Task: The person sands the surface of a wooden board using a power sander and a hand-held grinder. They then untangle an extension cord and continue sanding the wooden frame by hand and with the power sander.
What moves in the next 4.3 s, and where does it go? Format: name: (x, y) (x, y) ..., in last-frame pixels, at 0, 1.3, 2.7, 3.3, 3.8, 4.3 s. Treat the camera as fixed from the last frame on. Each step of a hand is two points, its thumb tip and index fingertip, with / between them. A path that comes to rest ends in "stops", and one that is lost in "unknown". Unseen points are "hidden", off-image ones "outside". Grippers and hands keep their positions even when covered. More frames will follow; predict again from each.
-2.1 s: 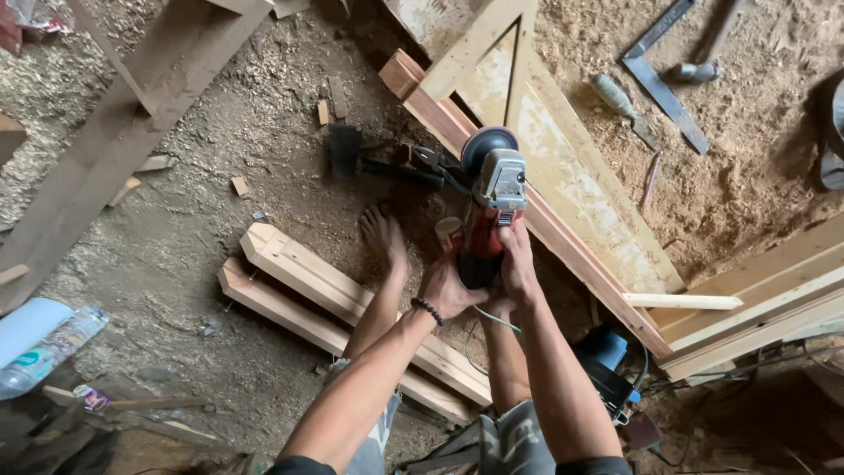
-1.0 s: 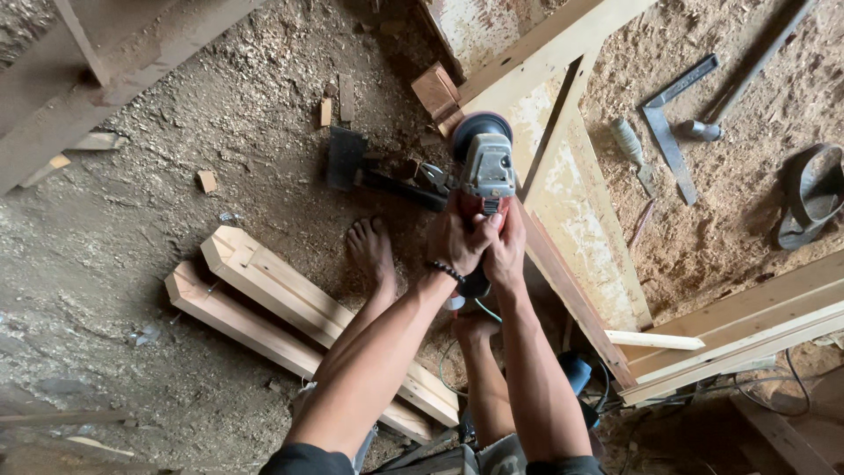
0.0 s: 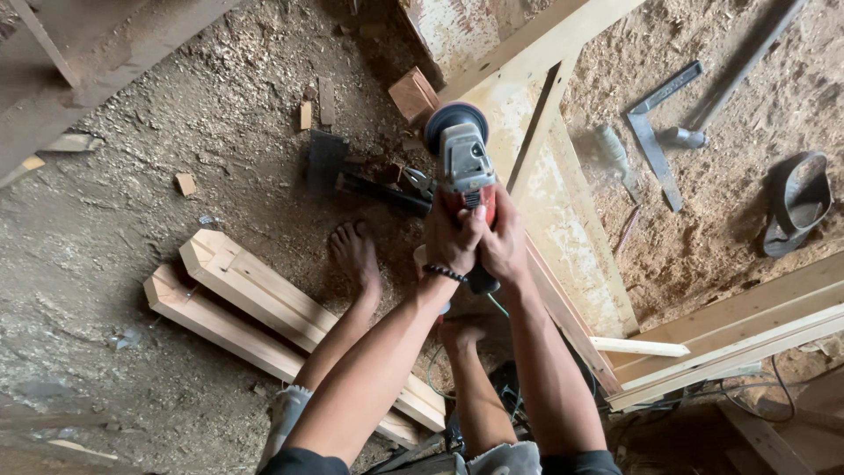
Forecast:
red and grey angle grinder with sanding disc: (466, 178) (458, 235) (467, 231) (473, 230) (464, 168) (472, 258)
left hand: (490, 211)/(467, 204) (431, 260)/(416, 248) (453, 257)/(431, 240) (446, 260)/(433, 245) (471, 207)/(445, 194) (380, 245)/(372, 238)
right hand: (463, 212)/(471, 198) (450, 270)/(461, 256) (456, 266)/(463, 261) (462, 264)/(468, 260) (450, 203)/(462, 187) (461, 287)/(470, 276)

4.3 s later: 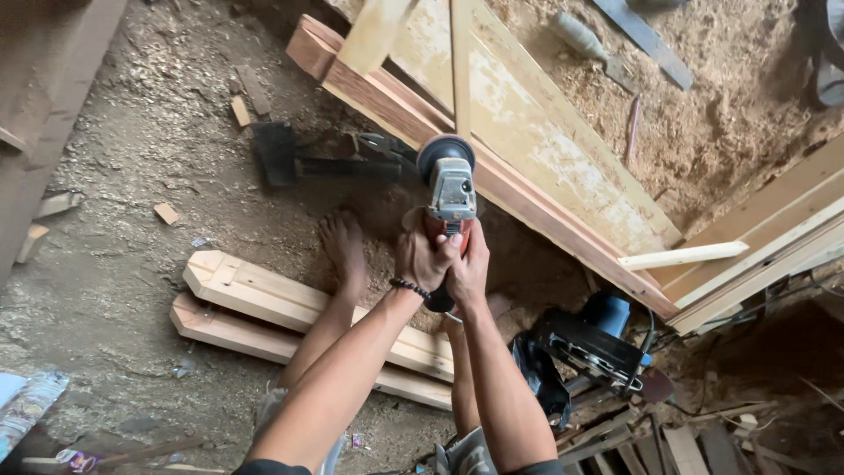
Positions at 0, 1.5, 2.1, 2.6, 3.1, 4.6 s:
red and grey angle grinder with sanding disc: (451, 208) (622, 331) (587, 307) (626, 322) (607, 314) (656, 312)
left hand: (355, 220)/(348, 216) (627, 364)/(598, 338) (578, 334)/(551, 305) (632, 355)/(603, 326) (613, 349)/(581, 321) (657, 341)/(626, 312)
right hand: (441, 240)/(452, 227) (605, 345)/(601, 339) (596, 339)/(599, 317) (611, 338)/(607, 331) (600, 338)/(595, 325) (646, 325)/(637, 318)

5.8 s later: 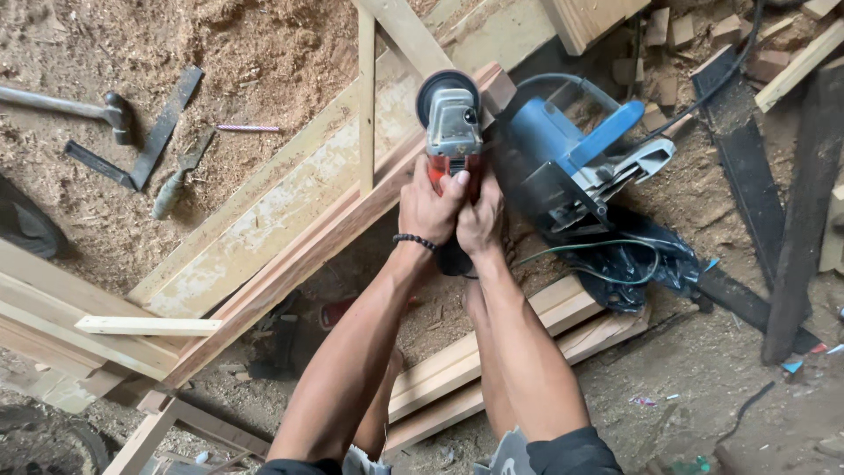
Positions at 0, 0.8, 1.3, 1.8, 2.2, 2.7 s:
red and grey angle grinder with sanding disc: (454, 145) (443, 220) (352, 279) (352, 284) (436, 226) (392, 354)
left hand: (468, 178)/(445, 173) (457, 254)/(438, 245) (366, 310)/(365, 291) (365, 313)/(364, 291) (436, 277)/(432, 257) (404, 370)/(415, 355)
right hand: (450, 179)/(459, 172) (442, 249)/(453, 236) (358, 311)/(366, 280) (360, 314)/(368, 281) (447, 254)/(456, 242) (388, 435)/(402, 349)

